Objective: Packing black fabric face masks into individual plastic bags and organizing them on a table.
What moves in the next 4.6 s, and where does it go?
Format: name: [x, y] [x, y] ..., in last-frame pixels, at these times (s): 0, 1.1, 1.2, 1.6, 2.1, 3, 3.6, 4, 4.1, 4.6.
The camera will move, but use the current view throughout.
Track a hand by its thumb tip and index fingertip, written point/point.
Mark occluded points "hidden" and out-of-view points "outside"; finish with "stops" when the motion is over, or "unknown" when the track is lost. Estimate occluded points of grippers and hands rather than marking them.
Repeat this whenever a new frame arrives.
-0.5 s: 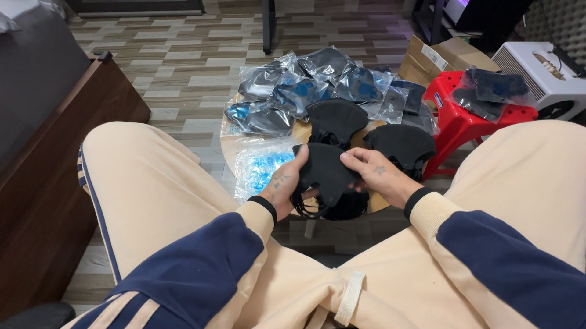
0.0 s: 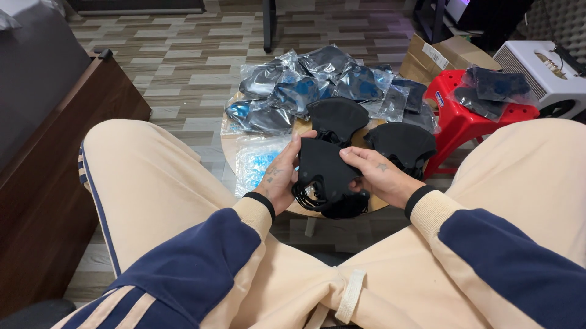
stack of black fabric masks: [324, 170] [310, 175] [310, 176] [308, 175] [298, 166] [319, 173] [322, 170] [323, 165] [322, 165] [306, 170]
black fabric face mask: hidden [345, 176] [345, 176] [344, 170] [353, 156] [326, 168] hidden hidden hidden hidden
left hand: [296, 134]/[315, 133] [302, 156]/[302, 166] [301, 155]/[300, 165] [300, 153]/[298, 164] [287, 147]/[286, 156] [307, 131]/[320, 154] [305, 134]/[318, 145] [291, 128]/[311, 129] [292, 129]/[311, 135] [296, 156]/[295, 164]
right hand: [342, 152]/[333, 162] [353, 176]/[361, 154] [355, 171]/[363, 155] [362, 159]/[362, 157] [383, 144]/[376, 143] [343, 160]/[347, 158] [341, 154]/[338, 158] [343, 149]/[335, 156] [344, 148]/[336, 154] [351, 167]/[353, 156]

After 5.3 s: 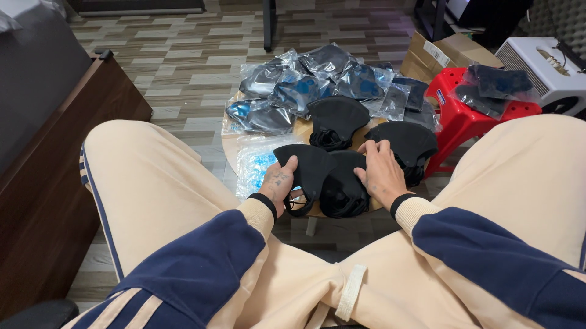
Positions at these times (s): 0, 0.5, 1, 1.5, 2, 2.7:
stack of black fabric masks: [307, 170] [298, 165] [307, 160] [321, 168] stops
black fabric face mask: [344, 176] [348, 169] [326, 170] [325, 165] hidden hidden
left hand: [298, 154]/[297, 161] [287, 152]/[282, 161] [305, 144]/[304, 153] [300, 128]/[317, 148] [314, 138]/[316, 152] [295, 127]/[320, 131]
right hand: [357, 171]/[363, 154] [371, 151]/[369, 149] [352, 156]/[347, 153] [350, 157]/[348, 156] [339, 154]/[339, 154] [342, 146]/[339, 159]

